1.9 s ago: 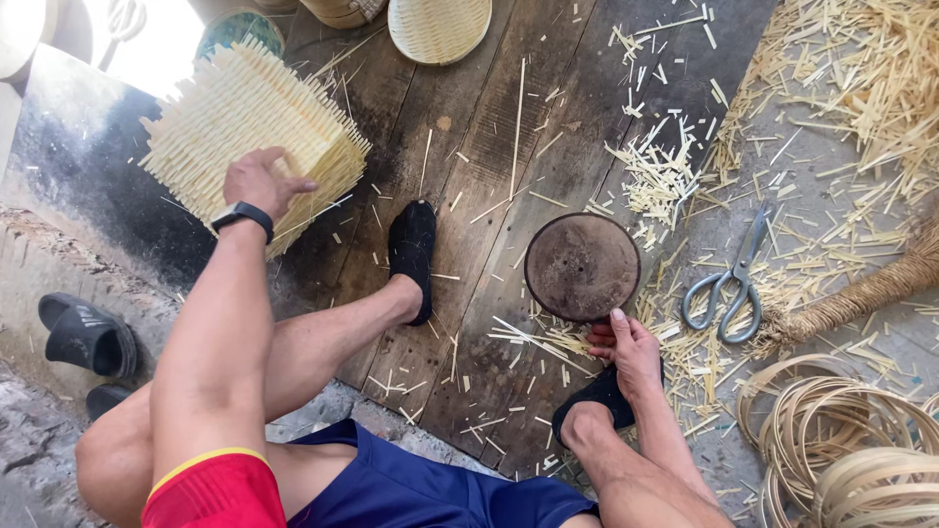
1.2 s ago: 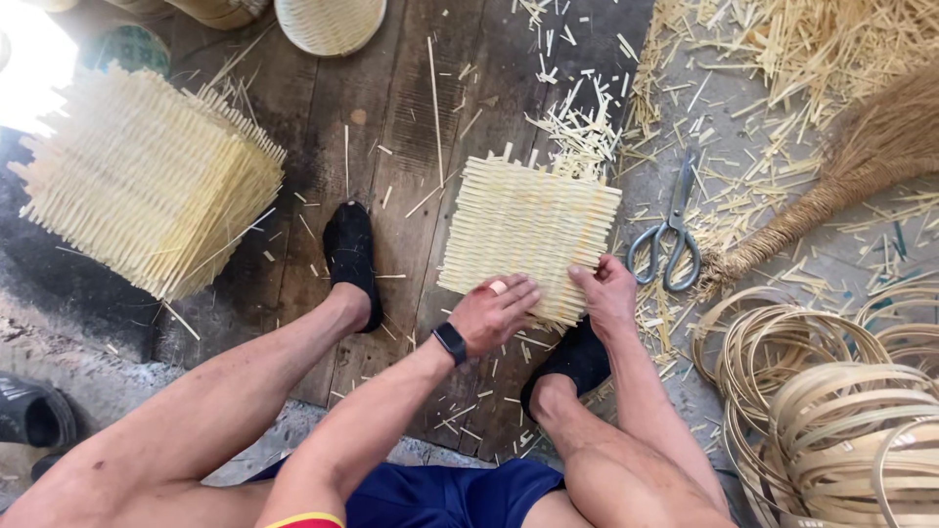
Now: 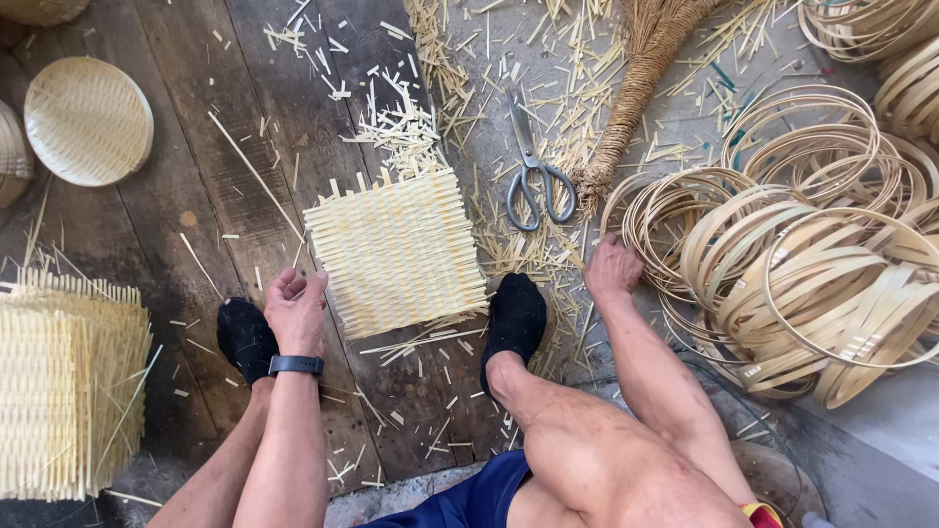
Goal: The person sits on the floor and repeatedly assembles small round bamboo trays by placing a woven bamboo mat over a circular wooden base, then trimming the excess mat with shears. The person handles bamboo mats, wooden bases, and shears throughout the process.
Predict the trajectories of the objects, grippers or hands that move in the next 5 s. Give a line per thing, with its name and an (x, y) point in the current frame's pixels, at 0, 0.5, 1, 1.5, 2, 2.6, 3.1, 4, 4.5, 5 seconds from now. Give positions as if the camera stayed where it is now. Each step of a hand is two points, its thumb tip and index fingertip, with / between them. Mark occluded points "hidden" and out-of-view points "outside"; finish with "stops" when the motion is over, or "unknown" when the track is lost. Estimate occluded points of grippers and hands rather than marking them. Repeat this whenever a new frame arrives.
bamboo ring: (653, 227) (652, 82) (707, 44) (436, 182) (459, 347) (478, 337) (357, 262) (371, 260) (427, 277) (434, 320)
bunch of bamboo rings: hidden hidden (599, 334) (599, 334) (599, 334) (599, 334) (586, 323) (889, 263) (833, 268) (833, 268)
left hand: (321, 274)/(293, 270) (315, 282)/(290, 276) (312, 273)/(281, 263) (444, 249)/(461, 224) (391, 260)/(415, 295) (397, 214)/(433, 271) (240, 241)/(288, 260) (274, 271)/(312, 297) (320, 287)/(342, 314) (356, 255)/(353, 289)
right hand: (597, 257)/(609, 249) (624, 145)/(629, 145) (626, 110)/(624, 111) (456, 277)/(459, 259) (420, 303)/(415, 283) (429, 270)/(428, 248) (536, 387)/(590, 326) (795, 327)/(878, 295) (522, 226)/(500, 246) (450, 230)/(486, 268)

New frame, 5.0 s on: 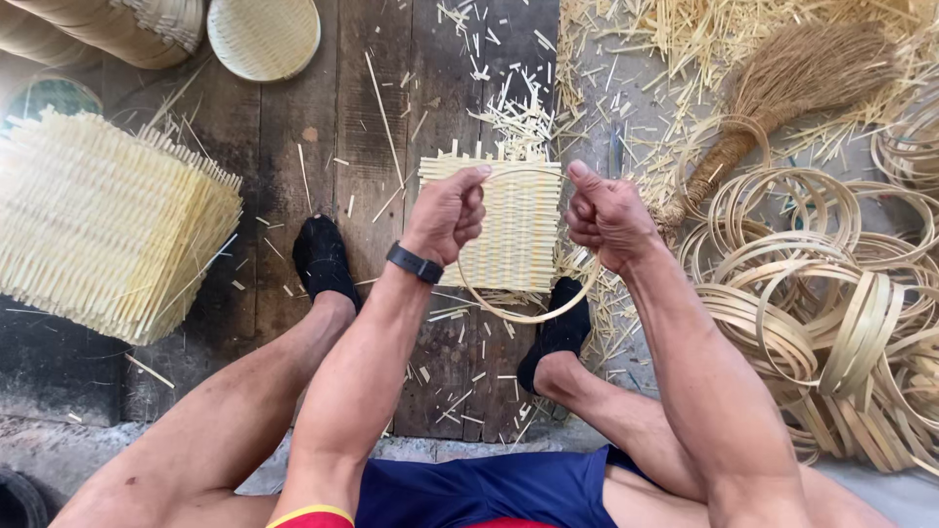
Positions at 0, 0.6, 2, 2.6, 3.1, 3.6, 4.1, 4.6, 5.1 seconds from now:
woven bamboo mat: (496, 223) (496, 223) (496, 223) (496, 223) (498, 202) (507, 189) (497, 197) (495, 212) (489, 214)
bamboo ring: (528, 243) (497, 205) (491, 224) (497, 226) (494, 219) (500, 213) (494, 213) (491, 224) (484, 226)
left hand: (482, 168)/(469, 195) (422, 182)/(441, 196) (438, 227)/(431, 212) (442, 218)/(435, 213) (473, 182)/(469, 166) (500, 161)/(496, 161) (493, 158)/(492, 163) (493, 167)/(480, 177) (489, 170)/(467, 158)
right hand: (579, 166)/(591, 212) (572, 184)/(555, 190) (544, 218)/(549, 213) (547, 224)/(553, 222) (485, 271)/(496, 192) (491, 251)/(483, 199) (514, 170)/(510, 166) (531, 188)/(527, 190) (501, 160)/(497, 174)

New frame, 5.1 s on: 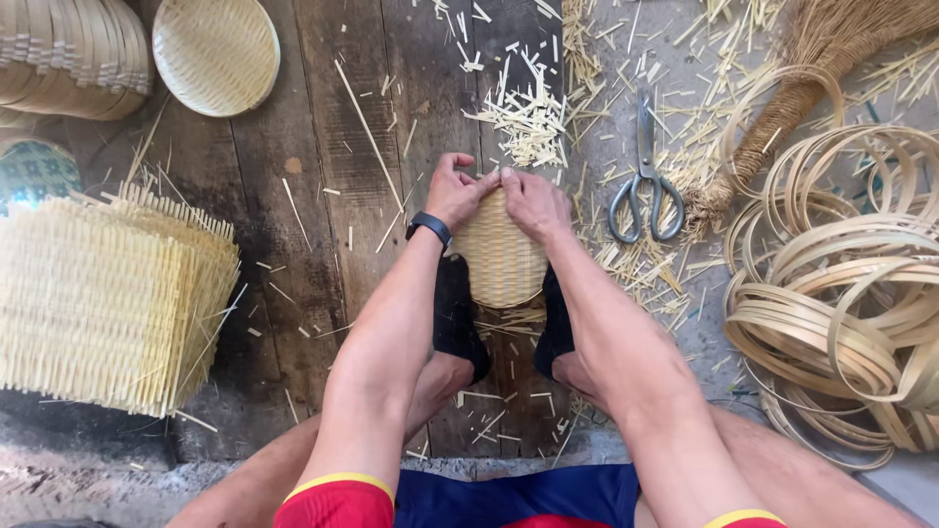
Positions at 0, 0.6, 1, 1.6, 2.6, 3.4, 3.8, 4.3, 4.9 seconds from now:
woven bamboo mat: (499, 243) (502, 244) (531, 226) (496, 242) stops
bamboo ring: (499, 243) (502, 244) (530, 223) (494, 239) (493, 236) (502, 242) stops
metal shears: (646, 172) (646, 172) (646, 172) (635, 173) (609, 254) (593, 222) (598, 219) (585, 210) (577, 210)
left hand: (496, 177)/(469, 163) (458, 199)/(451, 207) (518, 209)/(515, 180) (527, 257)/(467, 210) (525, 271)/(498, 207) (518, 284)/(528, 222) (519, 271)/(497, 208) (512, 278)/(500, 204) (496, 283)/(512, 210)
right hand: (507, 169)/(506, 178) (495, 179)/(522, 191) (761, 196)/(782, 178) (625, 228)/(647, 205) (585, 272)/(612, 274) (603, 234)/(622, 222) (607, 229)/(624, 221) (593, 227)/(621, 209) (605, 222)/(618, 211)

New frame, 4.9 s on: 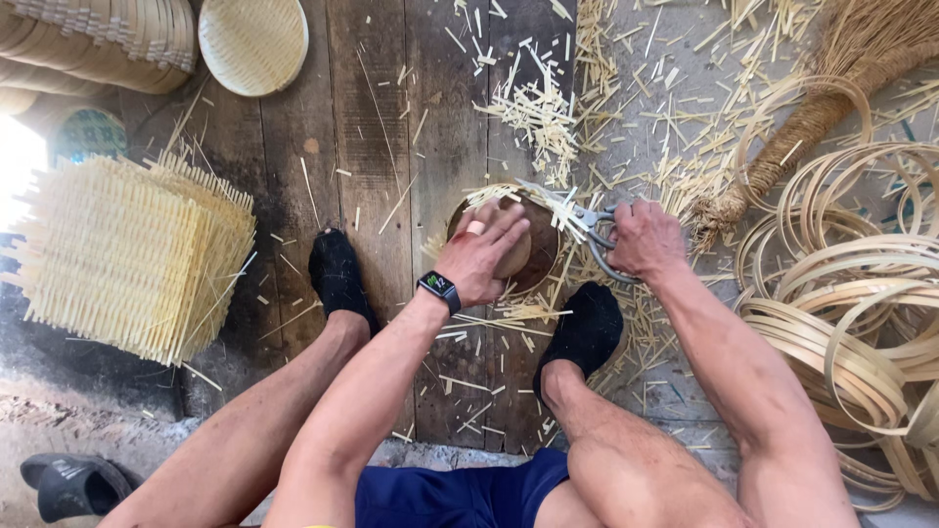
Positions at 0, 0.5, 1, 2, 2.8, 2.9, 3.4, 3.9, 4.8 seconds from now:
woven bamboo mat: (503, 241) (504, 244) (501, 242) (507, 244) (507, 247) (510, 250) (519, 259) (520, 256) (517, 250)
round wooden base: (506, 242) (506, 244) (503, 242) (509, 242) (508, 249) (511, 250) (518, 262) (520, 258) (518, 249)
bamboo ring: (503, 241) (504, 244) (501, 242) (507, 244) (507, 247) (510, 250) (519, 259) (520, 256) (517, 250)
metal shears: (587, 219) (596, 222) (599, 222) (580, 216) (647, 195) (656, 194) stops
left hand: (497, 281)/(518, 211) (522, 276)/(494, 204) (522, 278)/(508, 205) (530, 275)/(520, 204) (518, 246)/(511, 196) (508, 210)/(491, 187) (530, 202)/(523, 196) (471, 236)/(464, 237) (489, 276)/(493, 282)
right hand: (614, 233)/(629, 224) (613, 230)/(626, 217) (607, 236)/(630, 215) (604, 238)/(630, 215) (635, 231)/(668, 218) (634, 235)/(671, 214) (563, 243)/(569, 245) (568, 268)/(569, 262) (559, 275)/(561, 276)

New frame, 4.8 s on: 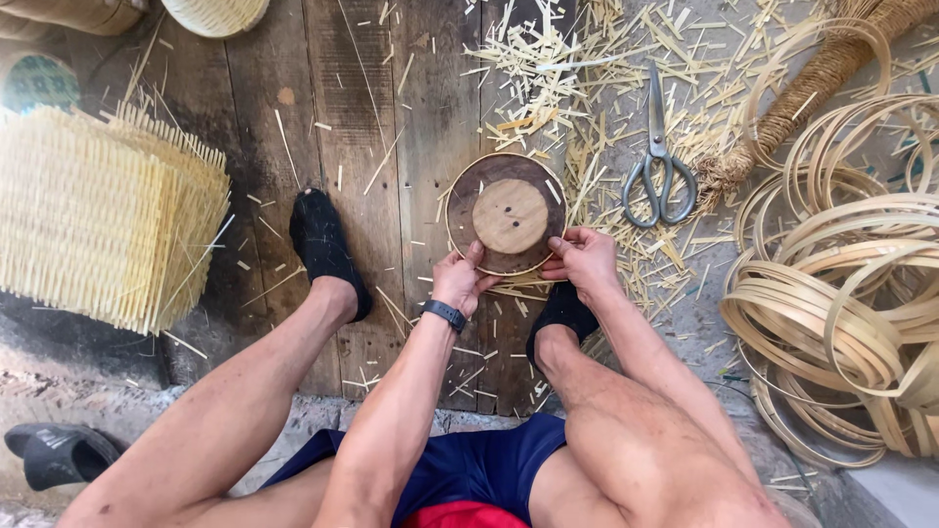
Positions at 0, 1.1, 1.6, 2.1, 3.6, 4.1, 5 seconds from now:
woven bamboo mat: (506, 214) (454, 226) outside hidden hidden hidden hidden
round wooden base: (508, 214) (579, 231) (580, 231) (491, 207) hidden hidden hidden
bamboo ring: (506, 214) (454, 226) outside hidden hidden hidden hidden
woven bamboo mat: (85, 217) (85, 217) (85, 217) (85, 217) (486, 201) (477, 196) (486, 227)
bamboo ring: (817, 91) (817, 91) (817, 91) (817, 91) (817, 91) (859, 75) (749, 303)
left hand: (478, 242)/(482, 249) (403, 211)/(414, 211) (456, 131)/(449, 133) (347, 201)/(327, 177) (430, 209)/(420, 196) (413, 196)/(378, 182) (633, 262)/(659, 217)
right hand: (550, 241)/(552, 242) (603, 256)/(588, 212) (610, 250)/(590, 224) (540, 229)/(529, 221) (537, 216)/(548, 205) (745, 140)/(772, 129) (671, 299)/(722, 260)

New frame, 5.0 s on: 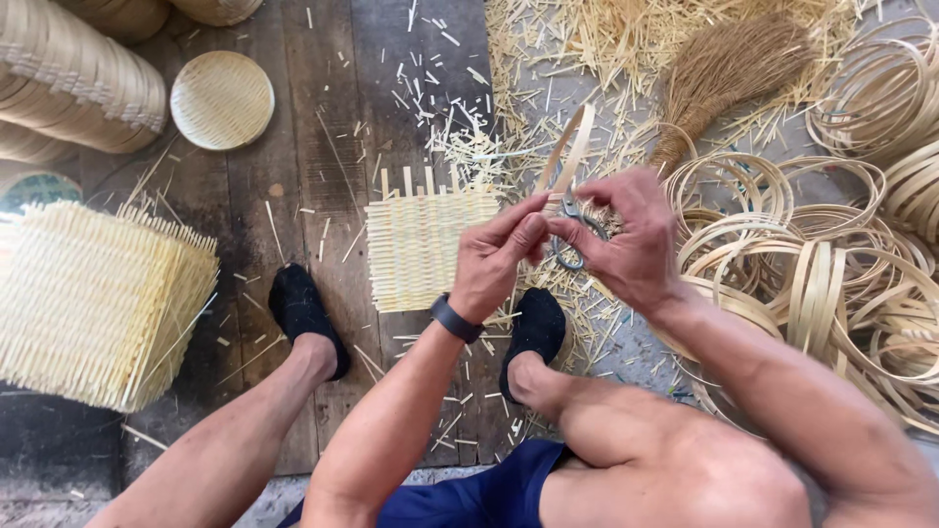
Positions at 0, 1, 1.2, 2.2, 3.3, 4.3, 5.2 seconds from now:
woven bamboo mat: (425, 249) (425, 249) (425, 249) (425, 249) (425, 249) (445, 226) (447, 227)
bamboo ring: (566, 158) (360, 247) (363, 278) (423, 242) (433, 235) (429, 220) (431, 219)
left hand: (533, 219)/(543, 193) (346, 210)/(383, 209) (346, 212)/(368, 221) (395, 250)/(387, 238) (399, 244)/(392, 237) (439, 192)/(438, 188) (437, 194)/(436, 191)
right hand: (553, 219)/(574, 189) (483, 177)/(476, 193) (498, 189)/(484, 217) (493, 241)/(498, 230) (495, 242)/(499, 234) (458, 291)/(458, 306) (450, 296)/(451, 304)

